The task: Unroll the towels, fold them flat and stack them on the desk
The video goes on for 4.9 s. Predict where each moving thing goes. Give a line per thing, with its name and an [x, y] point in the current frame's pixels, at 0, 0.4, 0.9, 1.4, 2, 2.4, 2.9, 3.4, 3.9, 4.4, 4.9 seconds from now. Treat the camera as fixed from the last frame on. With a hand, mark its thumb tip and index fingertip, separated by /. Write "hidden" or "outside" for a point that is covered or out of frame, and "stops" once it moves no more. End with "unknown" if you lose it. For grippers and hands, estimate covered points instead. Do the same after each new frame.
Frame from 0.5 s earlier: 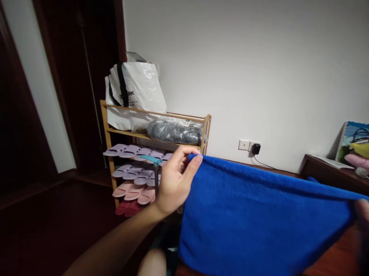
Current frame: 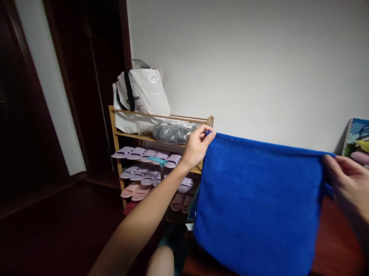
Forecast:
blue towel: [258, 204] [238, 204] [236, 203] [233, 206] [235, 213] [233, 212] [235, 211] [236, 206] [236, 195] [234, 182] [234, 171]
stack of green-edged blue towels: [193, 215] [193, 215] [193, 215] [193, 215] [193, 215] [193, 215] [193, 215] [201, 194] [203, 186] [206, 177] [209, 167]
left hand: [218, 134]/[213, 136] [217, 153]/[217, 155] [217, 165]/[215, 162] [229, 177]/[229, 171] [218, 179]/[214, 173] [227, 177]/[225, 172] [228, 180]/[227, 173] [228, 216]/[229, 200] [226, 214]/[227, 199] [230, 200]/[231, 188] [230, 183]/[230, 175]

